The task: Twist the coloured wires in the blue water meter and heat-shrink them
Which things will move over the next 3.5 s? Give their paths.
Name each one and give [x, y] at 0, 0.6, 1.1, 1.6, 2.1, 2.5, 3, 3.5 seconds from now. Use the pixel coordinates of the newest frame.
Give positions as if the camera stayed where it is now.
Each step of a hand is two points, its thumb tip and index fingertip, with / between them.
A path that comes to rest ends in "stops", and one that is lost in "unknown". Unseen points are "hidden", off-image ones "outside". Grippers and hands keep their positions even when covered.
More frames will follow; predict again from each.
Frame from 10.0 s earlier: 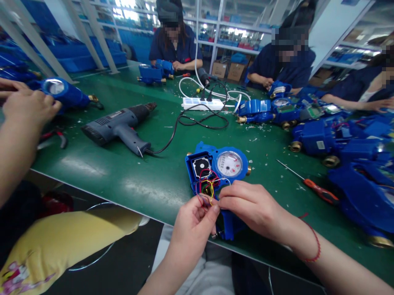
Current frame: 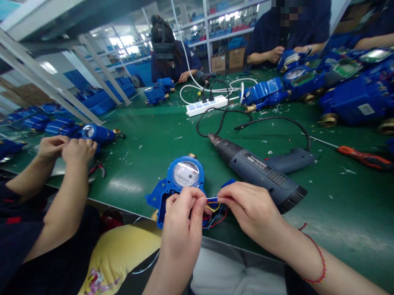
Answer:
bunch of coloured wires: [212, 209] [211, 211] [211, 214] [209, 214] [209, 215] stops
left hand: [200, 197]/[204, 205] [198, 196]/[201, 205] [198, 198]/[200, 206] [199, 199]/[201, 207] [201, 201]/[204, 204] [212, 205]/[217, 209] [197, 200]/[202, 209] [210, 204]/[217, 209]
right hand: [223, 196]/[221, 203] [219, 199]/[219, 206] [243, 182]/[242, 190] [219, 200]/[220, 210] [224, 206]/[222, 208] [222, 204]/[220, 210] stops

